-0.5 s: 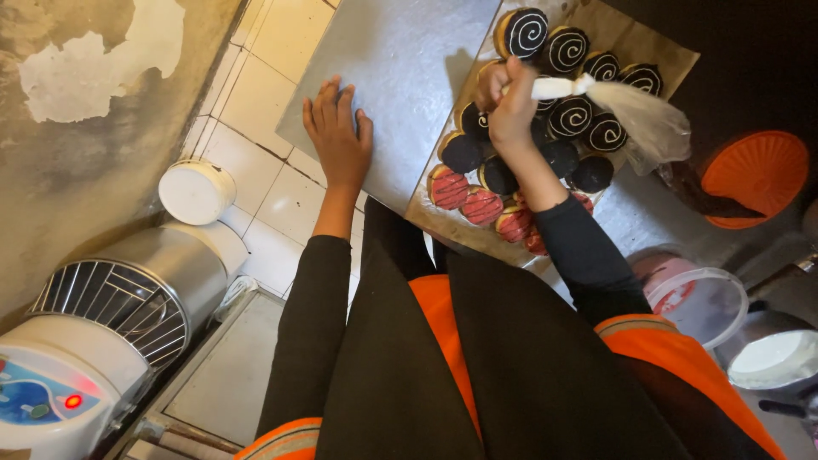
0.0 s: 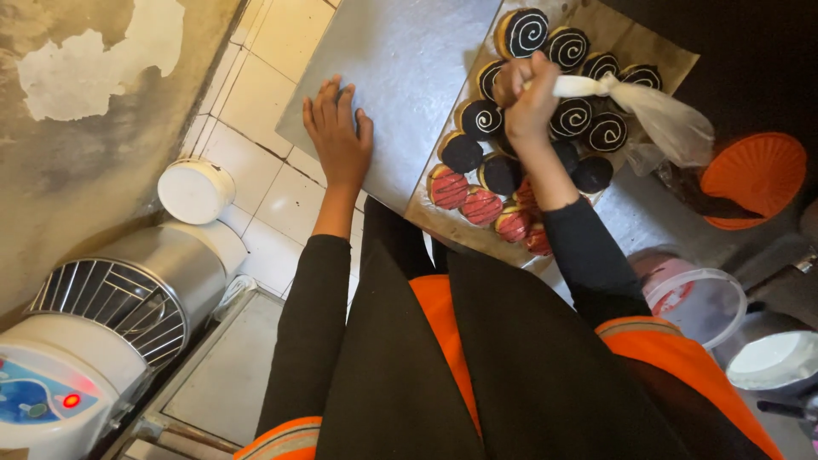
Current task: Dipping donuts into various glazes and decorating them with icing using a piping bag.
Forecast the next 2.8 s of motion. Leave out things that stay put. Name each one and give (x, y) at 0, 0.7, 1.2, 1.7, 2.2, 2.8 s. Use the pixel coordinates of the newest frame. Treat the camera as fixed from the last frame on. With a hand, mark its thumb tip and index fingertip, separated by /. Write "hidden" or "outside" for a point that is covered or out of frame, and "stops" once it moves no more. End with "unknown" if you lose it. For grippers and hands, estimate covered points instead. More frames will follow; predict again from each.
white icing piping bag: (616, 93) (637, 112) (649, 138) (650, 136) (656, 141) (629, 134)
right hand: (546, 54)/(526, 95) (571, 65)/(550, 107) (582, 95)/(564, 132) (581, 92)/(562, 128) (585, 98)/(566, 136) (555, 98)/(543, 137)

